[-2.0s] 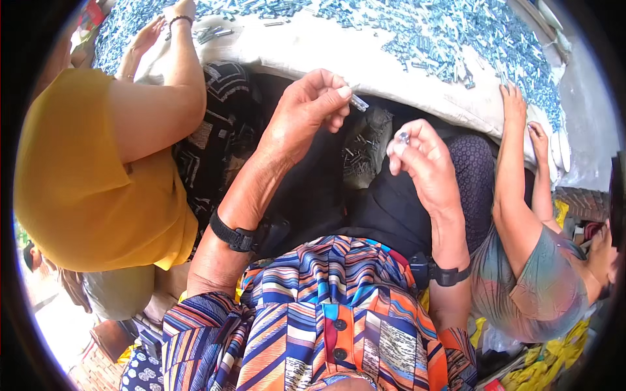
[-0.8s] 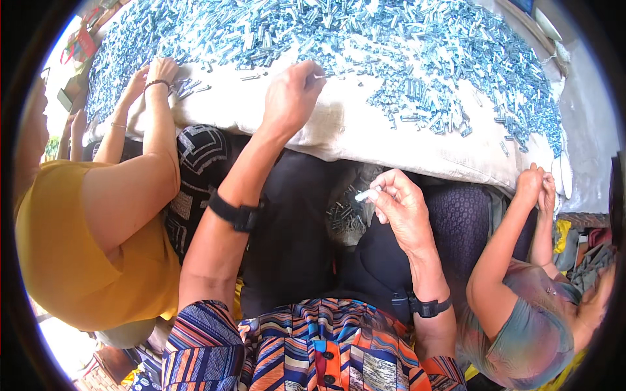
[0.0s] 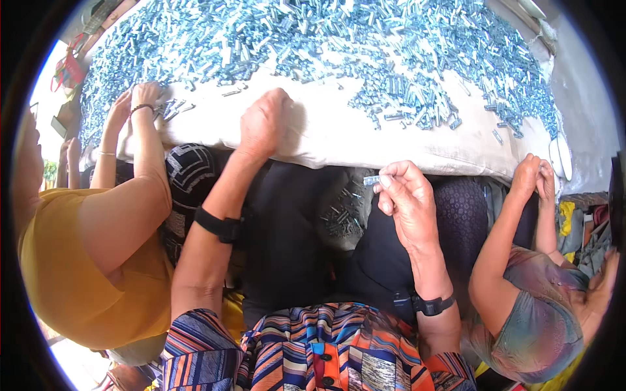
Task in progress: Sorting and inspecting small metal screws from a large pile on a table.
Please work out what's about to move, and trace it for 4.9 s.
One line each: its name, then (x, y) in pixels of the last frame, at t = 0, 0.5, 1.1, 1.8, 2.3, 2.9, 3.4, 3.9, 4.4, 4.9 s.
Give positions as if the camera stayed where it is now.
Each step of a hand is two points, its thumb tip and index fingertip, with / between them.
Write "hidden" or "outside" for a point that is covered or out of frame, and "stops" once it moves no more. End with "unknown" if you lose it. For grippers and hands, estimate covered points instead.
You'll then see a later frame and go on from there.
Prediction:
silver metal anchor sleeve: (373, 181) (372, 178) (361, 195) (365, 212) (363, 205) (369, 214) (386, 205) (384, 195) (381, 202) (376, 198)
small silver cone nut: hidden (345, 172) (350, 194) hidden hidden hidden hidden hidden hidden hidden
left hand: (286, 101)/(284, 101) (340, 172)/(344, 168) (345, 186)/(348, 188) (355, 205)/(354, 205) (351, 197)/(351, 197) (335, 93)/(329, 81) (332, 106)/(338, 105) (368, 199)/(371, 196) (361, 194)/(365, 191) (360, 198)/(364, 195)
right hand: (385, 178)/(384, 177) (386, 179)/(384, 176) (376, 198)/(376, 196) (377, 209)/(376, 211) (379, 202)/(375, 204) (367, 209)/(357, 202) (394, 193)/(388, 189) (402, 187)/(397, 186) (386, 197)/(384, 188) (392, 191)/(391, 188)

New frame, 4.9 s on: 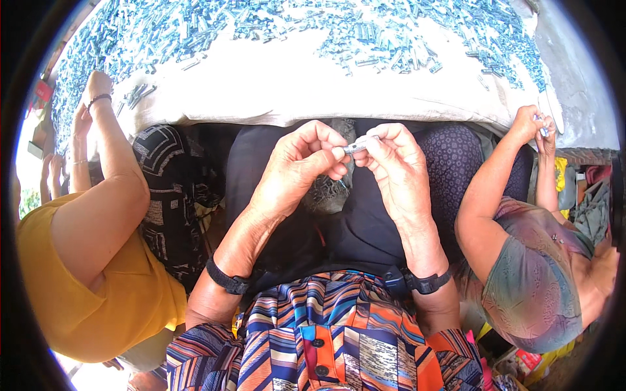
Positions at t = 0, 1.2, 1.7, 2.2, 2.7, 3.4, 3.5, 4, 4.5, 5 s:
silver metal anchor sleeve: hidden hidden hidden hidden (346, 140) (344, 174) (343, 172) hidden hidden hidden
silver metal anchor sleeve: hidden hidden hidden hidden hidden hidden hidden hidden (356, 52) (358, 116)
left hand: (337, 150)/(342, 146) (300, 100)/(298, 98) (309, 57)/(305, 55) (311, 88)/(311, 82) (327, 139)/(331, 135) (333, 173)/(330, 170) (333, 171)/(329, 169) (325, 99)/(321, 93) (346, 66)/(343, 60) (323, 113)/(330, 114)
right hand: (373, 139)/(372, 137) (368, 115)/(370, 112) (360, 48)/(359, 36) (377, 85)/(373, 80) (365, 134)/(361, 132) (358, 165)/(355, 168) (357, 163)/(354, 167) (364, 123)/(367, 118) (364, 53)/(359, 44) (374, 107)/(369, 103)

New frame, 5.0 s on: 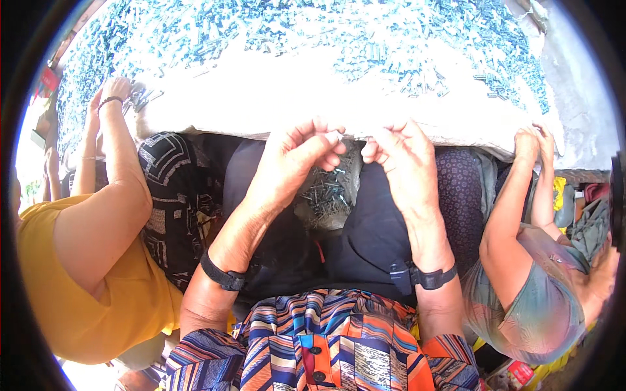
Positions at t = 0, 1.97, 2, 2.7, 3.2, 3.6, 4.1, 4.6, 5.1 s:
silver metal anchor sleeve: hidden (374, 94) (374, 98) (349, 137) (349, 151) (345, 166) (348, 182) (341, 189) (337, 177)
left hand: (332, 136)/(339, 136) (330, 79)/(321, 73) (329, 80)/(319, 75) (330, 131)/(337, 130) (331, 150)/(335, 145) (334, 170)/(333, 163) (339, 189)/(338, 180) (326, 191)/(329, 187) (319, 182)/(318, 170)
right hand: (382, 132)/(377, 127) (385, 107)/(387, 103) (385, 112)/(387, 108) (360, 149)/(355, 131) (369, 143)/(367, 148) (362, 157)/(361, 162) (364, 174)/(361, 179) (350, 185)/(354, 187) (346, 182)/(349, 186)

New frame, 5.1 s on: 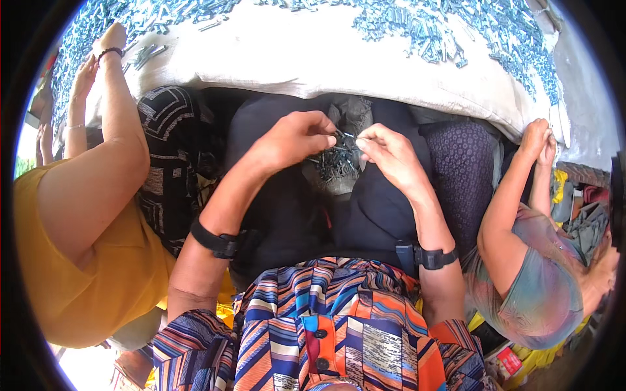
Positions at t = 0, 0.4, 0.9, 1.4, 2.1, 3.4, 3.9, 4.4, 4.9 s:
frayed gray woven sack: (339, 156) (346, 143) (344, 144) (337, 142) (328, 153) (333, 157) (340, 154) (343, 143) (345, 142)
left hand: (331, 142)/(329, 130) (325, 145)/(322, 135) (311, 119)/(308, 123) (287, 113)/(288, 115) (303, 116)/(301, 116) (323, 152)/(317, 138) (339, 139)/(328, 120) (343, 140)/(344, 135) (320, 93)/(313, 87)
right hand: (360, 143)/(362, 148) (344, 168)/(342, 167) (312, 172)/(311, 165) (346, 163)/(347, 161) (325, 183)/(329, 174) (322, 147)/(327, 135) (318, 156)/(317, 145) (325, 165)/(319, 159) (443, 67)/(445, 61)

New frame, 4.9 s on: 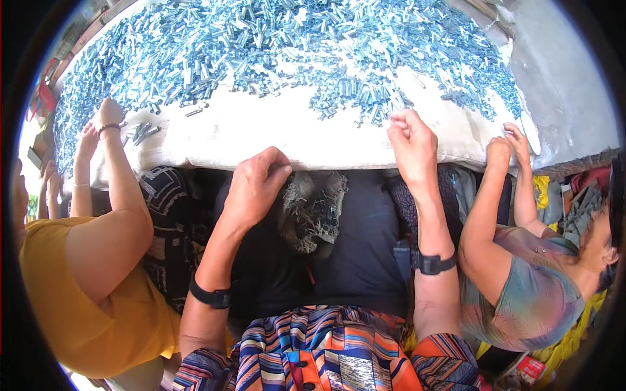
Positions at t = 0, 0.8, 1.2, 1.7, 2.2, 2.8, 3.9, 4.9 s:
silver metal anchor sleeve: hidden hidden hidden hidden hidden (373, 104) (334, 139) (324, 184)
left hand: (287, 171)/(282, 166) (291, 215)/(290, 210) (296, 215)/(294, 213) (328, 266)/(332, 258) (334, 246)/(332, 242) (303, 112)/(306, 103) (305, 137)/(317, 127) (315, 183)/(319, 178)
right hand: (392, 125)/(394, 119) (367, 112)/(372, 103) (375, 115)/(385, 105) (393, 131)/(395, 129) (382, 128)/(383, 125) (370, 106)/(372, 99) (344, 144)/(339, 139) (339, 179)/(328, 181)

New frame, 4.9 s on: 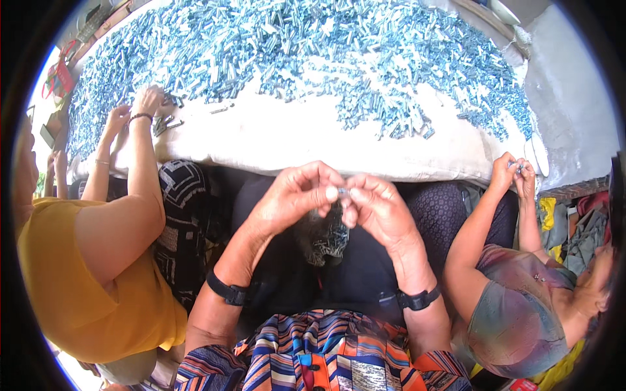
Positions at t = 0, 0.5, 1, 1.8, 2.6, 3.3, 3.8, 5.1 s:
silver metal anchor sleeve: (343, 193) (346, 216) (353, 212) hidden hidden hidden hidden hidden
silver metal anchor sleeve: hidden hidden hidden hidden (379, 130) (350, 169) (349, 177) hidden
small silver cone nut: hidden hidden hidden hidden hidden (331, 162) (338, 175) hidden
left hand: (335, 191)/(339, 186) (330, 210)/(332, 207) (312, 217)/(312, 210) (323, 158)/(321, 153) (324, 118)/(321, 112) (328, 165)/(335, 160) (333, 175)/(338, 170) (312, 130)/(309, 122)
right hand: (358, 189)/(347, 190) (354, 216)/(348, 216) (362, 214)/(359, 210) (385, 120)/(391, 110) (387, 135)/(382, 130) (365, 171)/(361, 171) (366, 179)/(362, 179) (377, 117)/(383, 112)

